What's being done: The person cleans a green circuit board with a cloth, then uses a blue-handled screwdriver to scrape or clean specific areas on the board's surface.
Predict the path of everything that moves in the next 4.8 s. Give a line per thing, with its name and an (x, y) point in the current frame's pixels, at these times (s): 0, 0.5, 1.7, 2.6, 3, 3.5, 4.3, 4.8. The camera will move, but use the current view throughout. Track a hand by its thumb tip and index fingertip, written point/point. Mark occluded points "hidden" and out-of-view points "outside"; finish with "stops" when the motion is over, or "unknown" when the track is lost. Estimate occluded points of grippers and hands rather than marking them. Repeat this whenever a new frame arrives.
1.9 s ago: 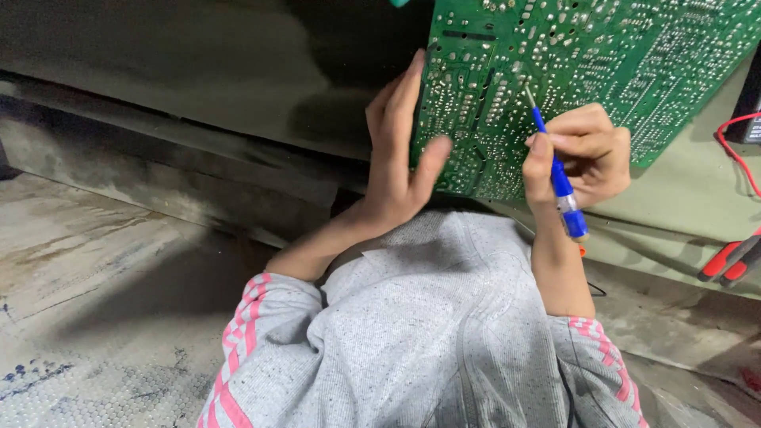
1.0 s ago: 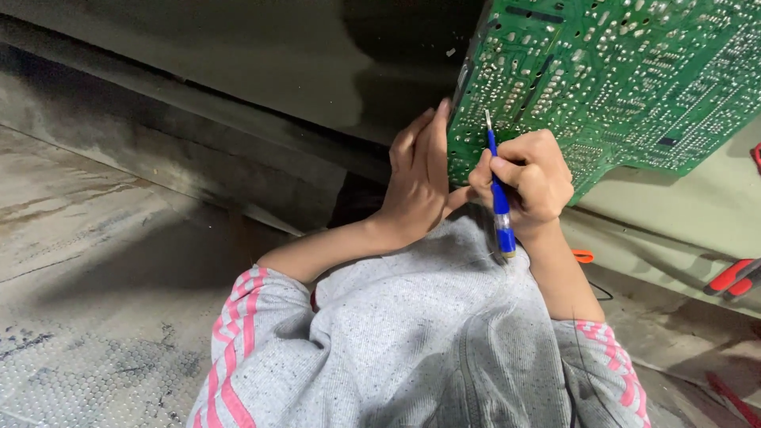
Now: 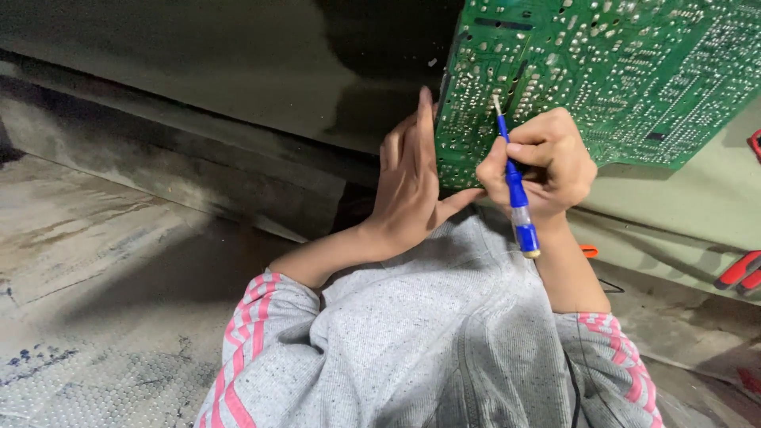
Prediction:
blue-handled screwdriver: (514, 181) (503, 184) (527, 183) (559, 172) (558, 173) (561, 172) (567, 170) (556, 176)
right hand: (501, 133)/(513, 153) (494, 138)/(500, 157) (509, 132)/(524, 156) (517, 126)/(553, 154) (517, 125)/(554, 152) (518, 123)/(554, 153) (530, 120)/(562, 150) (543, 115)/(556, 164)

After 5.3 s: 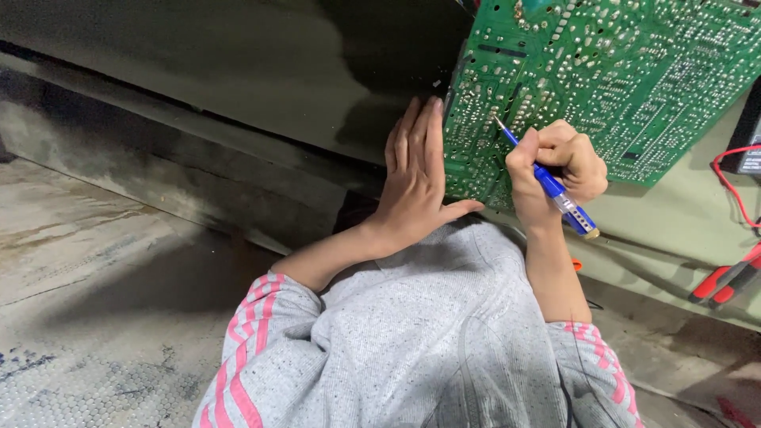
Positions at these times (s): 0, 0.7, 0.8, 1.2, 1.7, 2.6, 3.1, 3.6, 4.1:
blue-handled screwdriver: (546, 180) (546, 180) (548, 180) (545, 180) (549, 181) (549, 179) (547, 180) (580, 191) (543, 185)
right hand: (538, 129)/(550, 171) (530, 125)/(546, 165) (535, 126)/(548, 168) (533, 126)/(547, 168) (533, 126)/(550, 166) (527, 124)/(545, 163) (526, 124)/(545, 163) (571, 142)/(572, 170) (512, 137)/(535, 161)

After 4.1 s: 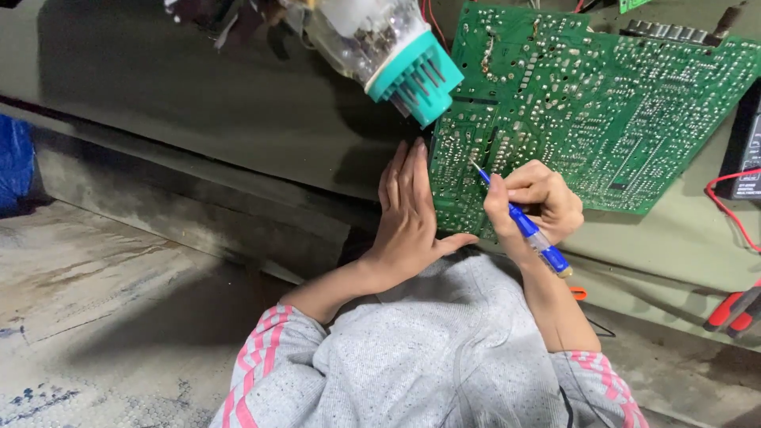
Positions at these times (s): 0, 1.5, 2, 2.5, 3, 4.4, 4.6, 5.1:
blue-handled screwdriver: (521, 221) (525, 222) (528, 220) (530, 216) stops
right hand: (488, 177)/(512, 199) (503, 172)/(517, 203) (505, 171)/(518, 202) (505, 171)/(515, 201) (508, 171)/(518, 204) stops

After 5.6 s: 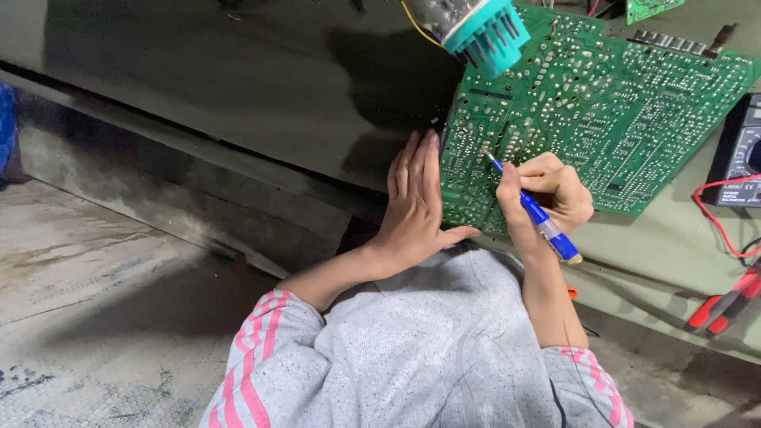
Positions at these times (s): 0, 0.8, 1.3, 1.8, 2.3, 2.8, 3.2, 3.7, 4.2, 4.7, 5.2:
blue-handled screwdriver: (533, 209) (537, 209) (538, 209) (540, 209) (538, 209) (541, 211) (540, 212) (539, 210) (558, 215) (556, 225) (507, 223)
left hand: (481, 232)/(436, 139) (480, 232)/(435, 140) (480, 234)/(437, 140) (482, 234)/(438, 140) (482, 235)/(438, 140) (482, 235)/(438, 141) (483, 236)/(439, 140) (482, 236)/(439, 139) (481, 239)/(439, 143) (459, 200)/(442, 126) (445, 194)/(443, 120)
right hand: (503, 164)/(521, 186) (512, 162)/(525, 189) (515, 164)/(526, 195) (515, 165)/(528, 195) (518, 166)/(529, 198) (518, 166)/(531, 199) (516, 166)/(528, 201) (516, 166)/(529, 199) (542, 176)/(545, 203) (545, 188)/(531, 196) (497, 187)/(503, 205)

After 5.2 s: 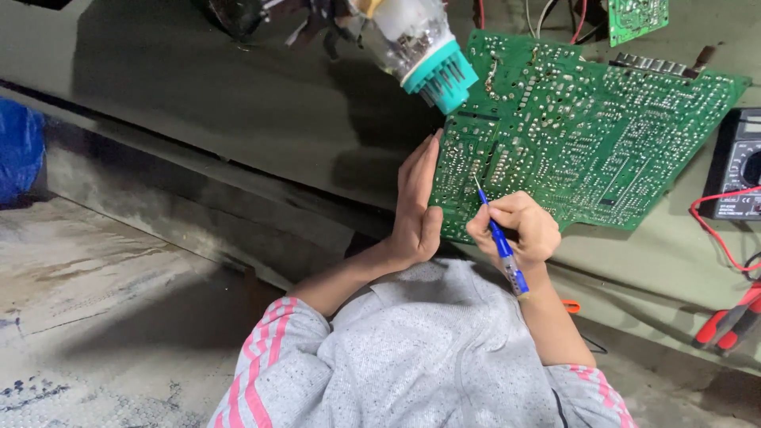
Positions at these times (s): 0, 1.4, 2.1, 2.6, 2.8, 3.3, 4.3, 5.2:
blue-handled screwdriver: (499, 239) (474, 238) (475, 239) (477, 237) (480, 236) (487, 236) (527, 224) (544, 245)
left hand: (436, 211)/(434, 142) (450, 220)/(438, 142) (453, 218)/(438, 142) (453, 218)/(437, 143) (454, 216)/(438, 142) (455, 216)/(439, 142) (455, 212)/(439, 142) (445, 200)/(438, 145)
right hand: (489, 204)/(495, 221) (474, 205)/(472, 220) (479, 202)/(476, 218) (479, 200)/(476, 216) (479, 198)/(477, 213) (482, 196)/(483, 212) (492, 190)/(511, 202) (555, 226)/(520, 220)

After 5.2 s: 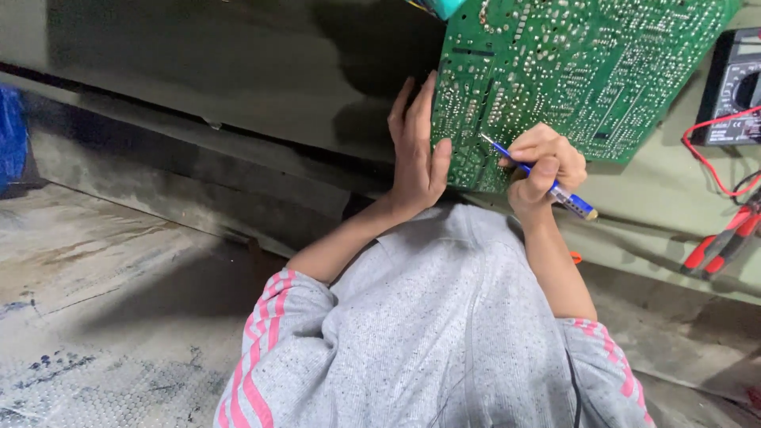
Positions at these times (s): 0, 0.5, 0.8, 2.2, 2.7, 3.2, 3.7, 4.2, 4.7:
green circuit board: (561, 74) (565, 77) (569, 81) (539, 86) (537, 90) (539, 87) (538, 90) (528, 87) (531, 86)
blue-handled screwdriver: (540, 178) (557, 166) (724, 160) hidden (642, 158) (645, 150) (617, 207) (503, 176) (499, 173)
left hand: (443, 141)/(433, 85) (444, 138)/(437, 86) (443, 124)/(437, 72) (434, 91)/(442, 51) (437, 57)/(466, 72) (435, 93)/(468, 54) (443, 98)/(467, 67) (443, 104)/(458, 88) (443, 104)/(463, 82)
right hand: (550, 157)/(516, 156) (562, 134)/(536, 148) (742, 118)/(740, 129) unknown

